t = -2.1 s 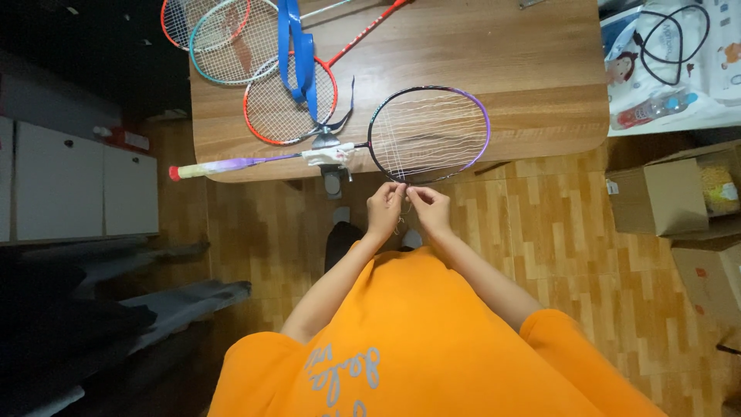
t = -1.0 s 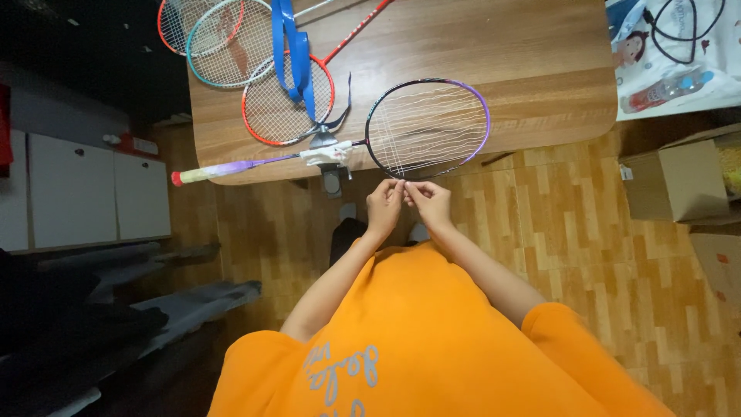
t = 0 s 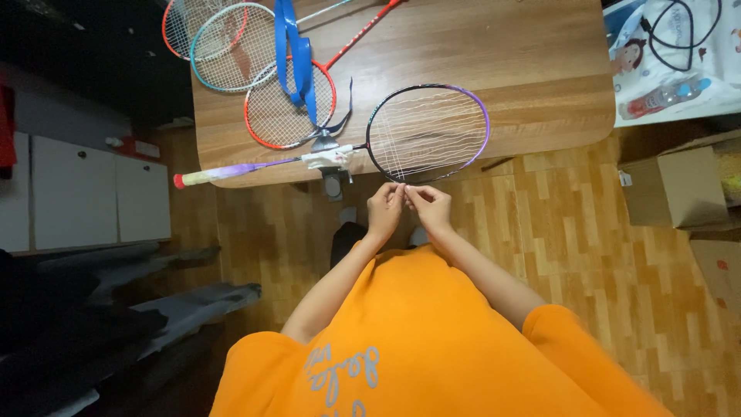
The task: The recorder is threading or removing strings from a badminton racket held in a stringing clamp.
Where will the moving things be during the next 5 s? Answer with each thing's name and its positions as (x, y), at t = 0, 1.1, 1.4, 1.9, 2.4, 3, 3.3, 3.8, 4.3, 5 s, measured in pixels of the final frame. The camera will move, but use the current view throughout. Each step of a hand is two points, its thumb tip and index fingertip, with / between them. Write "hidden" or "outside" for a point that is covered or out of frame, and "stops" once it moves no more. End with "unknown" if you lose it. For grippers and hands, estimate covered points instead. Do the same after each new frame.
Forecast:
left hand: (402, 188)/(404, 189) (403, 188)/(404, 189) (404, 187)/(405, 190) (404, 188)/(405, 191) (404, 188)/(405, 191) (405, 191)/(406, 193) (403, 190)/(405, 191) (405, 186)/(406, 191) (407, 182)/(407, 187) (417, 194)/(418, 192)
right hand: (407, 189)/(407, 190) (409, 193)/(412, 191) (410, 193)/(411, 191) (411, 192)/(413, 191) (411, 194)/(412, 192) (412, 192)/(415, 190) (413, 191)/(416, 192) (417, 186)/(431, 196) (414, 181)/(430, 199) (421, 181)/(421, 182)

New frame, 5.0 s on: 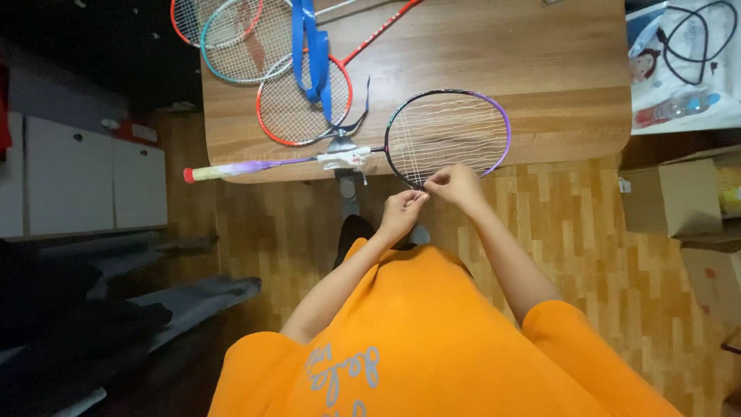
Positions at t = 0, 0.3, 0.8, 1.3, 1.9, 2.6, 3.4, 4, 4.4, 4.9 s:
right hand: (429, 186)/(429, 187) (441, 185)/(441, 184) (428, 196)/(433, 194) (434, 201)/(435, 200) (427, 203)/(428, 200) (426, 199)/(429, 199) stops

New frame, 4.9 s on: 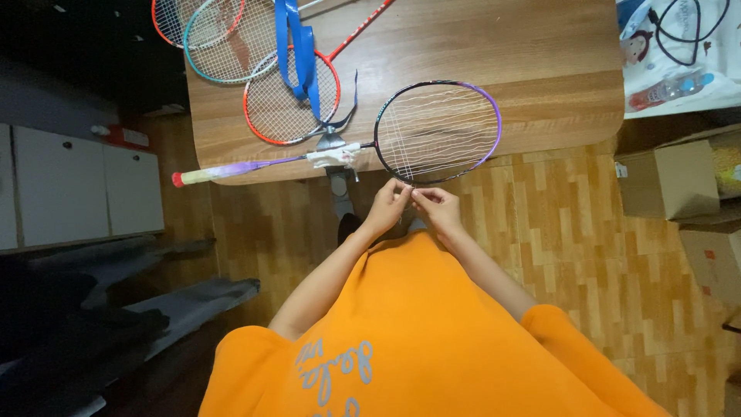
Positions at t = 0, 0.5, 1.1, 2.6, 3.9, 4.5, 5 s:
white racket string: (412, 190) (412, 190) (411, 189) (411, 187) (412, 186) (417, 178) (414, 173)
right hand: (413, 193)/(417, 191) (414, 193)/(417, 190) (414, 193)/(417, 190) (416, 187)/(420, 186) (416, 184)/(419, 175) (420, 172)/(420, 172) (409, 114)/(410, 108)

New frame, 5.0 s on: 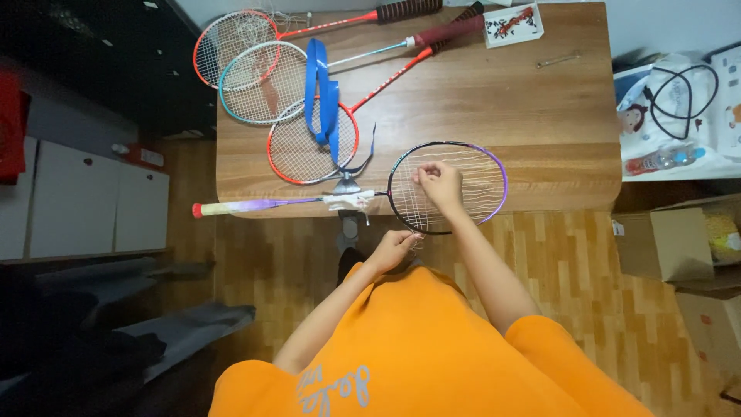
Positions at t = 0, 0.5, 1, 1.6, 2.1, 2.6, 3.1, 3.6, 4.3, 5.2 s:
left hand: (419, 237)/(419, 248) (419, 240)/(421, 248) (420, 240)/(419, 250) (419, 241)/(421, 248) (419, 241)/(422, 249) (420, 241)/(418, 254) (419, 240)/(422, 247) (409, 242)/(413, 236) (405, 157)/(414, 147) (400, 159)/(417, 151)

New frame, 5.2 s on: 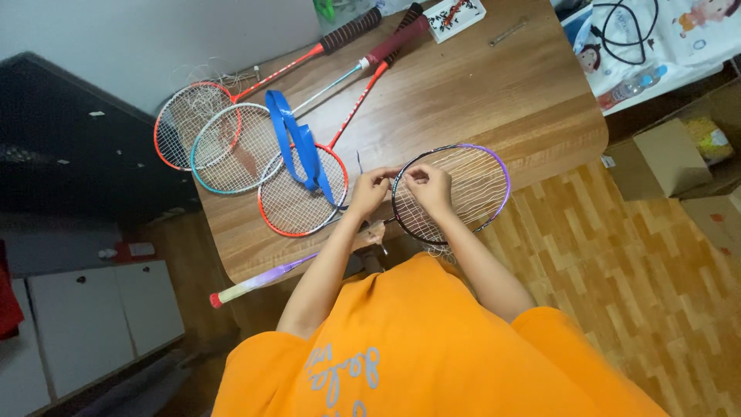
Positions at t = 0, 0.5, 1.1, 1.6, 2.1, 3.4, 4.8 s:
left hand: (385, 182)/(400, 170) (386, 182)/(402, 172) (387, 181)/(400, 172) (391, 181)/(401, 171) (390, 181)/(399, 171) (401, 179)/(394, 166) (397, 182)/(396, 169)

